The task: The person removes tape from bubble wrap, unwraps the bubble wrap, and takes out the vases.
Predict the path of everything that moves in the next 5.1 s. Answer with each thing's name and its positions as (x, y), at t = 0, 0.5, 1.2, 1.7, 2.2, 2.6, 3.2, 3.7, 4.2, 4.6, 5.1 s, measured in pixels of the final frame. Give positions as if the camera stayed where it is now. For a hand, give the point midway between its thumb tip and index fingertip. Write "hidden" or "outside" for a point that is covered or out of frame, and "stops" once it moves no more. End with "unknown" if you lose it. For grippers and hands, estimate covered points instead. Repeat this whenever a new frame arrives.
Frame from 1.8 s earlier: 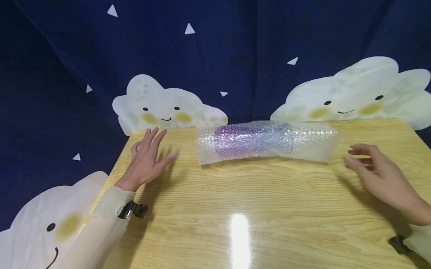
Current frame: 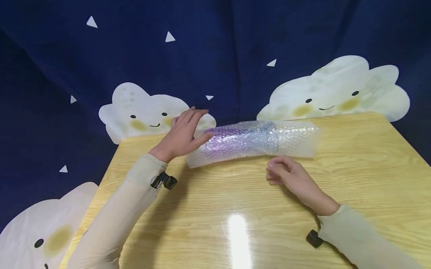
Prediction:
bubble-wrapped purple and blue vase: (249, 140) (249, 140) (249, 140) (249, 140) (249, 140) (250, 140) (250, 140) (250, 141) (250, 144) (251, 146) (251, 149)
left hand: (213, 123) (221, 116) (236, 114) (244, 119) (246, 125) (246, 125) (246, 127) (246, 128) (245, 130) (245, 133) (245, 136)
right hand: (270, 165) (260, 161) (253, 158) (251, 153) (254, 147) (253, 142) (254, 141) (255, 141) (257, 144) (258, 147) (260, 151)

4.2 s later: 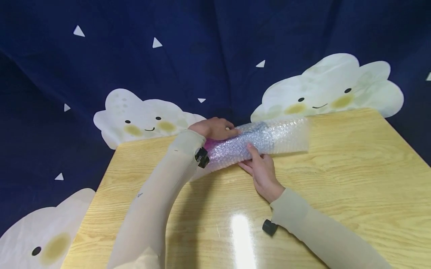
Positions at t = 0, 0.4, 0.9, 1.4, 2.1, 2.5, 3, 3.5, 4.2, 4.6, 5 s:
bubble-wrapped purple and blue vase: (244, 145) (245, 147) (245, 150) (246, 151) (248, 163) (248, 173) (246, 186) (248, 194) stops
left hand: (239, 131) (238, 135) (239, 137) (239, 141) (244, 153) (242, 162) (237, 175) (236, 187) (236, 195) stops
right hand: (251, 145) (252, 148) (253, 152) (256, 152) (263, 155) (264, 160) (259, 166) (259, 175) stops

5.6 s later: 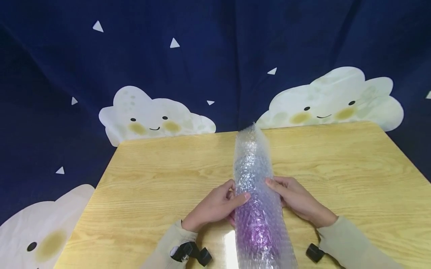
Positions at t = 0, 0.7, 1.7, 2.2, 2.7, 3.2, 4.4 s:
left hand: (246, 197) (241, 183) (244, 161) (248, 163) stops
right hand: (265, 183) (265, 184) (265, 184) (265, 184) (265, 184) (266, 184) (278, 172)

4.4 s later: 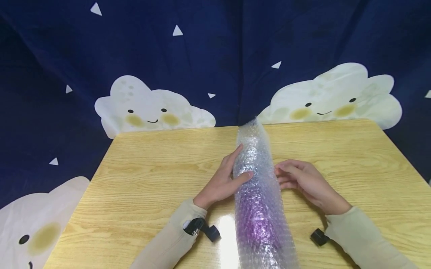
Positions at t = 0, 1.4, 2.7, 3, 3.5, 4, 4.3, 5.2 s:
right hand: (278, 167) (271, 150) (254, 154) (254, 157) (256, 158) stops

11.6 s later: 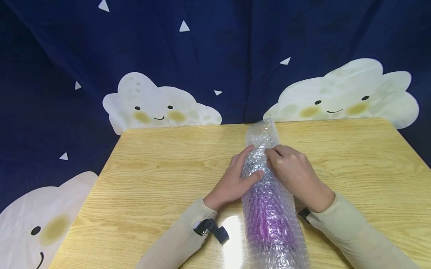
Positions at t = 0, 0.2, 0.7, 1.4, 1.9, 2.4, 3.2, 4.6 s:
right hand: (270, 154) (270, 154) (270, 153) (271, 153) (271, 152) (273, 151) (277, 157) (278, 178)

